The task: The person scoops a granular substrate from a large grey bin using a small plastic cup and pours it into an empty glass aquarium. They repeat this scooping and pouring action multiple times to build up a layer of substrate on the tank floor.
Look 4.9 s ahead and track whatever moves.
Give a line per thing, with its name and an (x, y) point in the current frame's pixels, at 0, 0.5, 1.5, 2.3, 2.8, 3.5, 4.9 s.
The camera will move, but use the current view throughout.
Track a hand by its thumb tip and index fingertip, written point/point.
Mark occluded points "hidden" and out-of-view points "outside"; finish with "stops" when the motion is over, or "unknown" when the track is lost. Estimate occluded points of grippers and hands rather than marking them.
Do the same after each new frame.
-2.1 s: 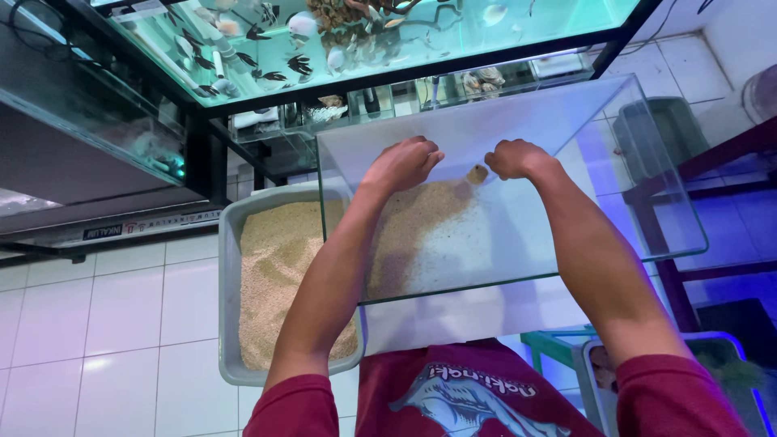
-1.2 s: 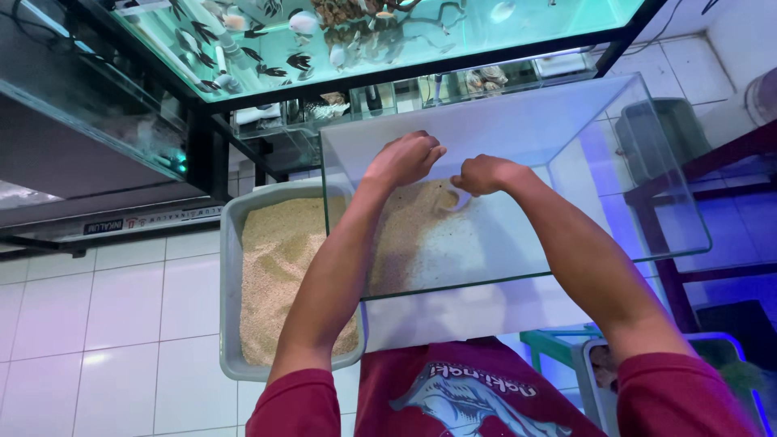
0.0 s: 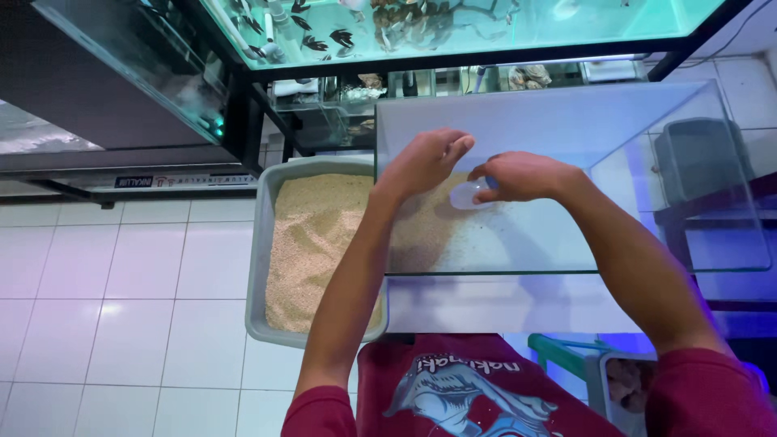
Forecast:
small clear plastic scoop cup: (469, 195) (372, 212) (338, 260) (316, 283) (294, 255) (444, 204) (419, 228)
left hand: (467, 140)/(471, 148) (325, 203)/(368, 189) (272, 300)/(281, 288) (248, 301)/(267, 281) (246, 243)/(269, 221) (399, 168)/(426, 161) (411, 178)/(425, 169)
right hand: (476, 196)/(473, 183) (380, 233)/(378, 194) (345, 278)/(350, 257) (326, 280)/(334, 292) (313, 237)/(326, 266) (455, 188)/(468, 208) (418, 220)/(440, 223)

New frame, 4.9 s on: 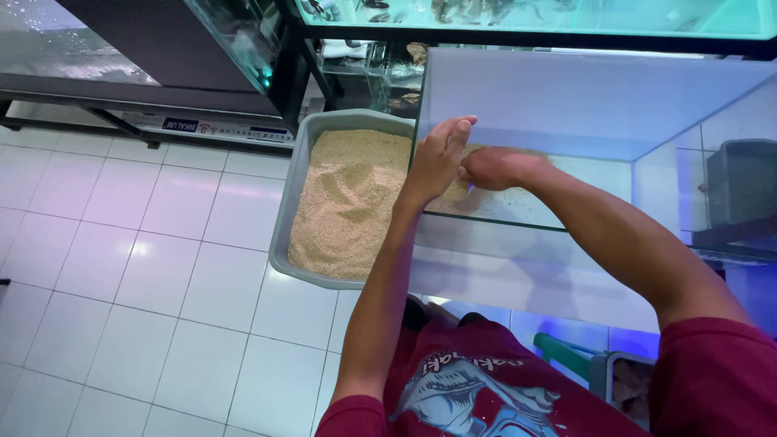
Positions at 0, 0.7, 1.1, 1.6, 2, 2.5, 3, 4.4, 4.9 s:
small clear plastic scoop cup: (458, 187) (457, 184) (456, 189) (463, 180) (473, 174) (484, 179) (502, 173) (473, 155) (359, 170)
left hand: (466, 118)/(479, 115) (468, 120)/(480, 117) (469, 118)/(482, 117) (471, 122)/(480, 117) (475, 123)/(480, 118) (474, 126)/(482, 121) (475, 130)/(481, 125) (460, 113)/(475, 107) (306, 153)/(329, 143)
right hand: (458, 177)/(479, 185) (457, 173)/(478, 183) (456, 180)/(476, 185) (464, 168)/(483, 176) (477, 167)/(496, 173) (488, 172)/(509, 173) (499, 163)/(521, 159) (477, 123)/(486, 157) (368, 189)/(375, 157)

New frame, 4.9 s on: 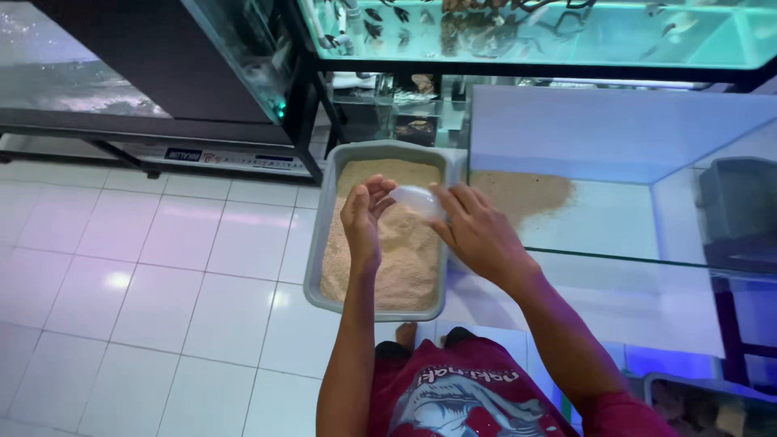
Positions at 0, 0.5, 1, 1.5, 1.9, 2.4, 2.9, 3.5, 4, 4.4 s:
small clear plastic scoop cup: (416, 202) (351, 247) (342, 274) (371, 264) (348, 246) (429, 184) (526, 169) (486, 206) (490, 189) (487, 203)
left hand: (360, 187)/(379, 176) (303, 258)/(313, 246) (311, 272)/(319, 258) (303, 268)/(317, 252) (297, 232)/(326, 213) (393, 155)/(425, 144) (477, 116)/(506, 117) (482, 115)/(502, 114) (472, 119)/(494, 114) (480, 122)/(502, 119)
right hand: (428, 220)/(431, 189) (360, 263)/(358, 241) (355, 273)/(349, 267) (381, 262)/(382, 266) (360, 236)/(356, 244) (452, 171)/(443, 176) (546, 150)/(543, 171) (501, 196)/(509, 205) (500, 184)/(513, 195) (496, 195)/(510, 208)

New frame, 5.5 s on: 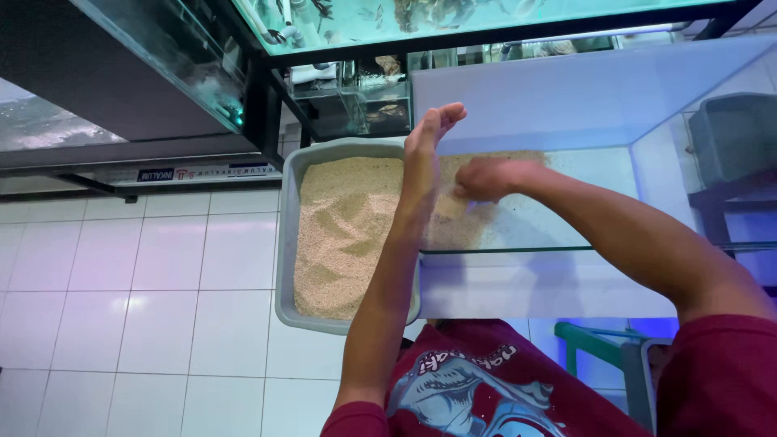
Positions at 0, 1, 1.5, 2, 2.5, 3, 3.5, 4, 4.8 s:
small clear plastic scoop cup: (450, 202) (461, 166) (455, 158) (462, 211) (450, 162) (475, 147) (474, 159) (474, 142) (344, 203)
left hand: (432, 108)/(461, 103) (430, 114)/(459, 108) (429, 115)/(457, 107) (425, 116)/(458, 108) (425, 113)/(455, 106) (424, 115)/(455, 107) (446, 122)/(464, 113) (451, 124)/(461, 110) (317, 170)/(352, 157)
right hand: (451, 189)/(471, 200) (463, 160)/(482, 159) (460, 155)/(464, 136) (490, 217)/(482, 206) (464, 177)/(456, 163) (483, 164)/(476, 145) (491, 166)/(465, 155) (508, 147)/(473, 165) (357, 214)/(357, 179)

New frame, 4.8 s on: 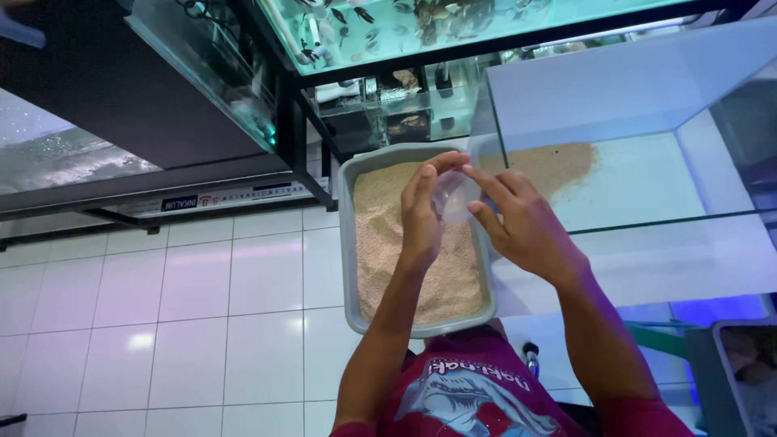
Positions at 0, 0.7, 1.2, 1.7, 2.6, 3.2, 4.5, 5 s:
small clear plastic scoop cup: (454, 195) (431, 211) (401, 259) (395, 251) (577, 123) (554, 144) (550, 161) (547, 155)
left hand: (428, 165)/(455, 151) (356, 256)/(367, 250) (375, 267)/(382, 257) (345, 242)/(370, 228) (510, 96)/(546, 83) (540, 90)/(555, 91) (552, 96)/(569, 101) (562, 101)/(574, 103)
right hand: (470, 205)/(466, 172) (443, 230)/(437, 208) (414, 260)/(414, 256) (413, 236)/(403, 237) (615, 104)/(589, 109) (572, 124)/(567, 132) (553, 157)/(557, 152) (556, 157)/(559, 146)

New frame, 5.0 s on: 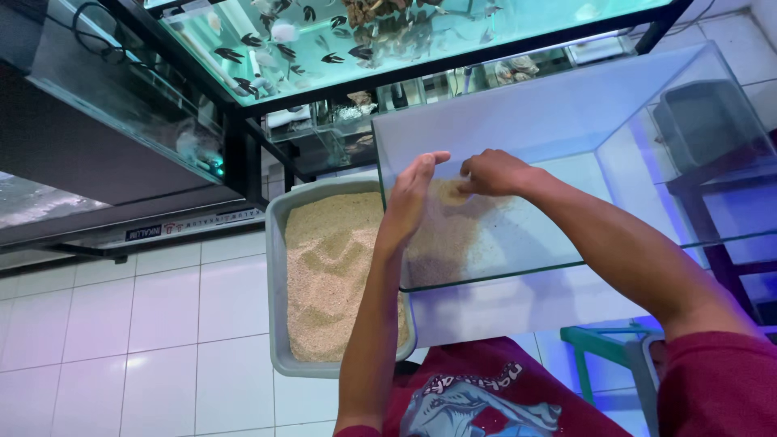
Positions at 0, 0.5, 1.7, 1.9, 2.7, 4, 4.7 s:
small clear plastic scoop cup: (453, 192) (448, 199) hidden hidden (460, 177) (308, 254) (307, 291)
left hand: (430, 155)/(450, 152) (432, 156)/(452, 154) (429, 157)/(448, 151) (430, 156)/(449, 151) (437, 158)/(448, 150) (249, 250)/(291, 226) (263, 323)/(278, 305)
right hand: (458, 195)/(465, 181) (450, 197)/(459, 185) (485, 158)/(515, 153) (479, 167)/(503, 152) (457, 154)/(467, 160) (325, 273)/(313, 238) (323, 293)/(309, 282)

